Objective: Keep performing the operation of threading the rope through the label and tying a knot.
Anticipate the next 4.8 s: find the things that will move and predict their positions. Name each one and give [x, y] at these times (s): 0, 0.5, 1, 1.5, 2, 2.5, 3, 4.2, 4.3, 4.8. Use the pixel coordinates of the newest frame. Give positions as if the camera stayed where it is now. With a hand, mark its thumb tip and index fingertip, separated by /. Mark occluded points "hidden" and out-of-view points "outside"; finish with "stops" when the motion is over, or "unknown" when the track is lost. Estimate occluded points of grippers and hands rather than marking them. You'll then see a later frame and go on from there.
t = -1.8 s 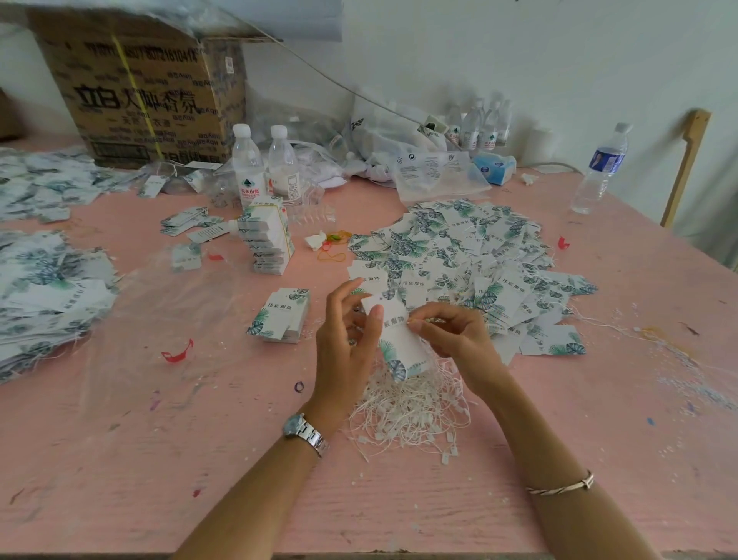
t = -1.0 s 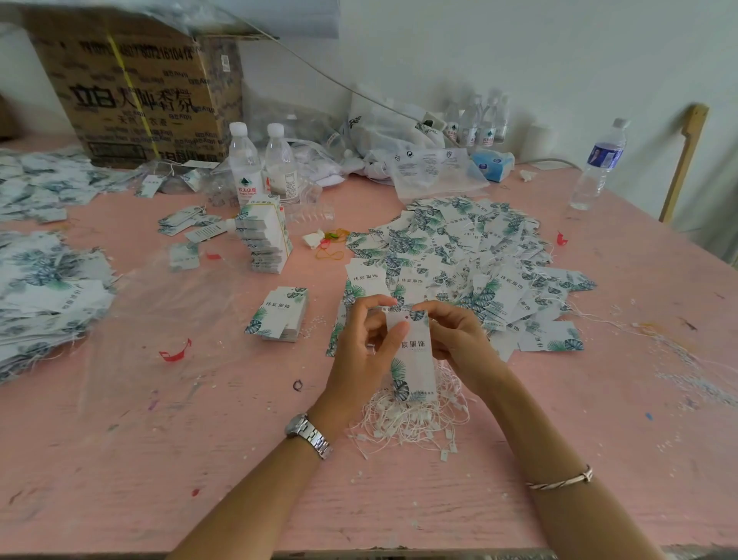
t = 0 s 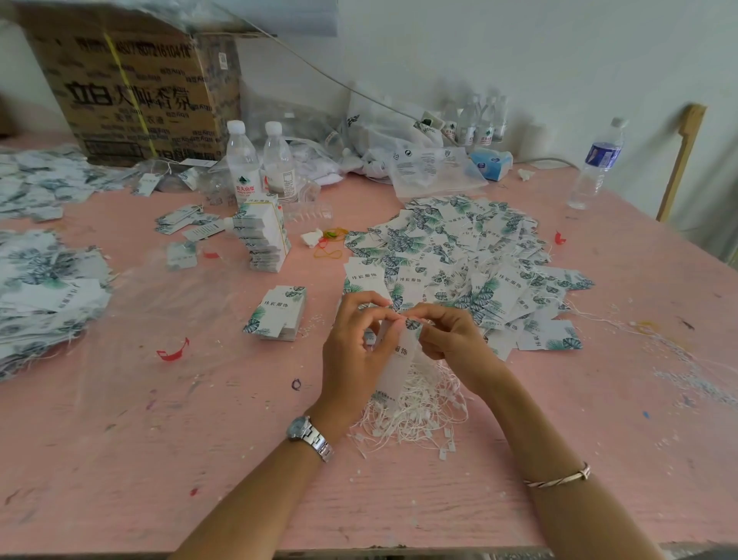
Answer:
large leaf-print paper tag: [395, 361] [398, 364] [402, 364] [407, 359] [403, 362] [403, 364] [405, 361] stops
small leaf-print paper tag: [272, 311] [272, 311] [272, 311] [272, 311] [277, 306] [272, 302] [275, 282] [408, 328] [408, 330] [410, 338]
left hand: [401, 319]/[395, 317] [398, 314]/[395, 314] [400, 316]/[395, 313] [280, 295]/[256, 286] [279, 307]/[242, 311] [257, 290]/[244, 298] [271, 276]/[270, 299] [400, 321]/[404, 337] [400, 321]/[405, 336] [406, 327]/[396, 352]
right hand: [407, 321]/[398, 318] [403, 319]/[402, 321] [405, 319]/[403, 323] [414, 314]/[417, 321] [408, 315]/[414, 324] [408, 317]/[411, 326] [410, 315]/[414, 324] [428, 315]/[425, 305] [428, 317]/[422, 305] [428, 331]/[418, 315]

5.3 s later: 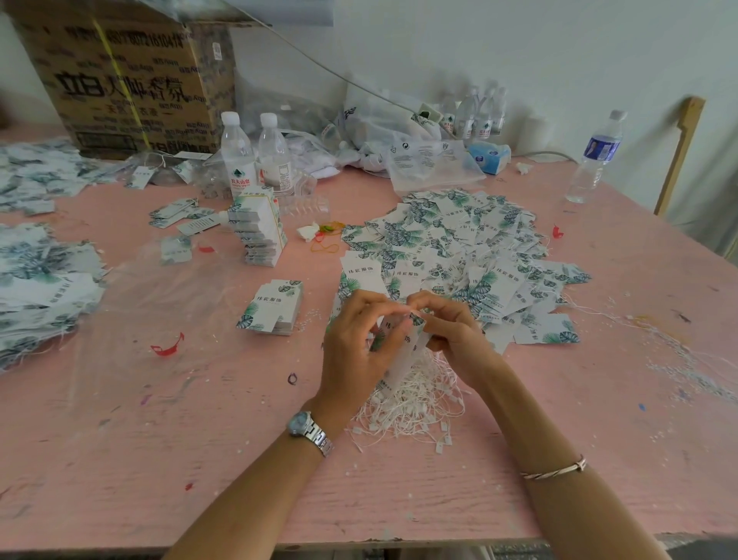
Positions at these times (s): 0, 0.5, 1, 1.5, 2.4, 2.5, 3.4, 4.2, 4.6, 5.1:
left hand: [406, 317]/[402, 305] [394, 311]/[392, 303] [381, 307]/[377, 298] [376, 300]/[372, 293] [384, 304]/[396, 305] [389, 307]/[399, 305] [408, 326]/[416, 320] [395, 314]/[402, 312] [394, 313]/[400, 311] [394, 311]/[402, 298]
right hand: [411, 322]/[405, 316] [404, 314]/[399, 311] [434, 303]/[413, 302] [446, 310]/[444, 305] [425, 296]/[423, 296] [432, 293]/[421, 290] [413, 310]/[400, 304] [417, 296]/[406, 304] [408, 312]/[404, 310] [432, 294]/[427, 293]

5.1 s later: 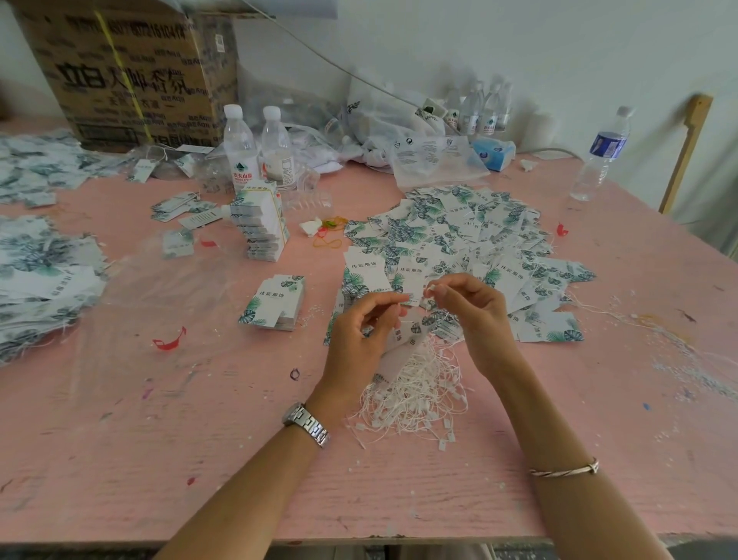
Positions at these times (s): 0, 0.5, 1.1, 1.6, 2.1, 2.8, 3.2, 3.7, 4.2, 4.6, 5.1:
large leaf-print paper tag: [399, 352] [401, 353] [400, 354] [401, 357] [400, 358] [400, 347] [409, 336] [397, 311] [389, 301] [488, 251] [503, 280]
small leaf-print paper tag: [401, 333] [402, 333] [403, 334] [404, 340] [401, 343] [399, 332] [404, 330] [398, 303] [387, 292] [489, 248] [501, 277]
white tag string: [417, 299] [408, 305] [409, 307] [406, 313] [408, 317] [415, 307] [444, 290] [430, 283] [416, 289] hidden hidden
left hand: [398, 307]/[406, 294] [403, 310]/[403, 303] [404, 311]/[402, 306] [409, 319]/[402, 319] [410, 323]/[401, 325] [432, 329]/[408, 303] [438, 349]/[413, 295] [387, 299]/[403, 279] [376, 295]/[368, 283] [382, 298]/[380, 289] [395, 315]/[394, 312]
right hand: [436, 291]/[431, 289] [413, 305]/[407, 302] [411, 301]/[408, 304] [409, 312]/[409, 318] [407, 320]/[405, 322] [420, 303]/[417, 305] [464, 276]/[466, 280] [445, 283]/[442, 283] [398, 314]/[411, 288] [492, 278]/[491, 269] [492, 290]/[498, 279]

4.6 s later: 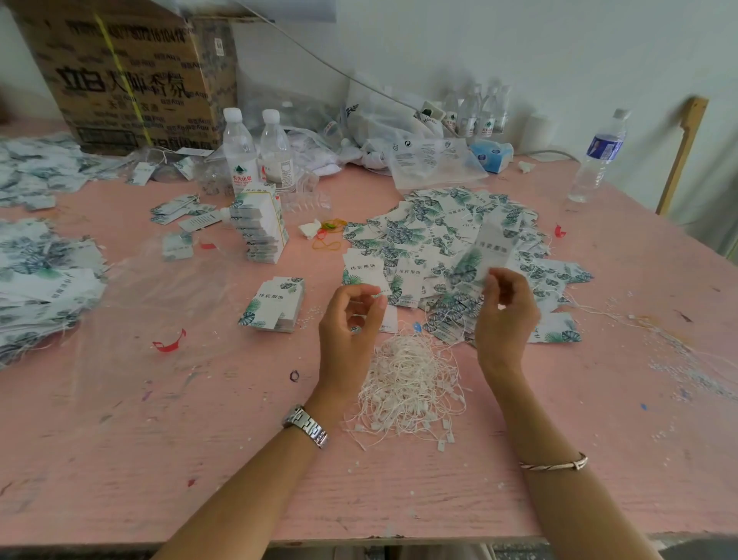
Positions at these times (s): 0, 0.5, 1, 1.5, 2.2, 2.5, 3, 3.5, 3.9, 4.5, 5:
large leaf-print paper tag: [485, 253] [500, 281] [500, 281] [500, 281] hidden hidden hidden hidden hidden hidden hidden
small leaf-print paper tag: [487, 249] [498, 279] [498, 279] [498, 279] hidden hidden hidden hidden hidden hidden hidden
white tag string: hidden [389, 324] [397, 326] [408, 312] [422, 287] [466, 305] [410, 317] [407, 315] [413, 313] [437, 290] [431, 291]
large leaf-print paper tag: [364, 271] [364, 271] [364, 271] [364, 271] [364, 271] [364, 271] [364, 271] [364, 271] [365, 274] [416, 298] [416, 303]
left hand: [381, 299]/[379, 290] [394, 317]/[392, 314] [394, 318]/[388, 319] [405, 312]/[404, 311] [392, 301]/[391, 311] [428, 345]/[418, 352] [406, 313]/[410, 298] [401, 310]/[395, 304] [356, 305]/[358, 285] [395, 318]/[403, 308] [377, 305]/[383, 277]
right hand: [490, 279]/[489, 271] [490, 292]/[496, 281] [401, 317]/[401, 318] [405, 308]/[405, 313] [455, 277]/[452, 285] [499, 265]/[492, 272] [411, 311]/[416, 327] [412, 318]/[407, 323] [415, 314]/[416, 317] [436, 289]/[439, 294] [432, 291]/[432, 294]

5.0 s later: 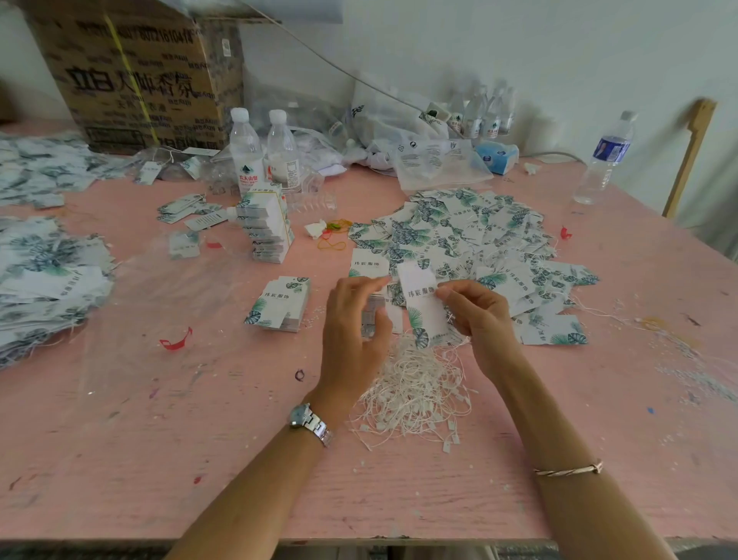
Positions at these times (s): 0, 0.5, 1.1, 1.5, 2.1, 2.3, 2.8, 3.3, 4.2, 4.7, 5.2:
white tag string: [437, 292] [425, 297] [415, 302] [410, 304] [409, 307] [410, 308] [421, 305] [421, 306] [420, 305] hidden hidden
large leaf-print paper tag: [423, 304] [410, 336] [416, 348] [411, 349] [417, 355] [418, 358] stops
small leaf-print paper tag: [276, 301] [276, 301] [276, 301] [276, 301] [276, 301] [276, 301] [276, 301] [281, 297] [297, 269] [398, 310] [399, 312]
left hand: [383, 306]/[389, 277] [392, 297]/[391, 318] [408, 313]/[392, 297] [403, 312]/[399, 308] [403, 310]/[401, 306] [403, 311]/[402, 306] [340, 276]/[338, 271] [275, 300]/[238, 307] [289, 265]/[274, 256] [385, 303]/[390, 275] [386, 303]/[393, 280]
right hand: [438, 292]/[438, 295] [424, 297]/[424, 301] [422, 316]/[412, 307] [418, 300]/[407, 310] [414, 309]/[412, 314] [412, 309]/[411, 314] [420, 306]/[423, 309] [420, 307]/[423, 310] [420, 305]/[422, 309] [421, 303]/[423, 302] [425, 305]/[420, 302]

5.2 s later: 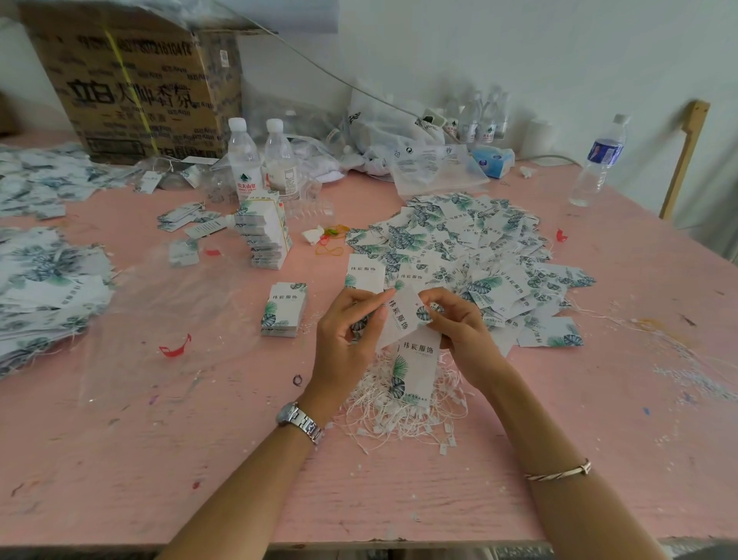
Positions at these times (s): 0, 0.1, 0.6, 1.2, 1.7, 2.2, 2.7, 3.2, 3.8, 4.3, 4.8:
small leaf-print paper tag: [392, 316] [392, 316] [395, 316] [405, 329] [405, 344] [395, 344] [391, 349] stops
left hand: [382, 307]/[388, 284] [381, 306]/[386, 285] [383, 307]/[390, 286] [396, 316]/[386, 285] [409, 319]/[405, 308] [390, 321]/[385, 325] [369, 304]/[369, 306] [389, 310]/[390, 303] [404, 317]/[402, 314] [403, 319]/[403, 318] [407, 324]/[404, 327]
right hand: [420, 308]/[415, 305] [420, 310]/[417, 305] [419, 306]/[417, 307] [424, 325]/[415, 311] [417, 325]/[412, 315] [426, 306]/[416, 296] [436, 305]/[438, 293] [430, 306]/[426, 293] [417, 312]/[418, 298] [411, 316]/[414, 301] [410, 322]/[412, 307]

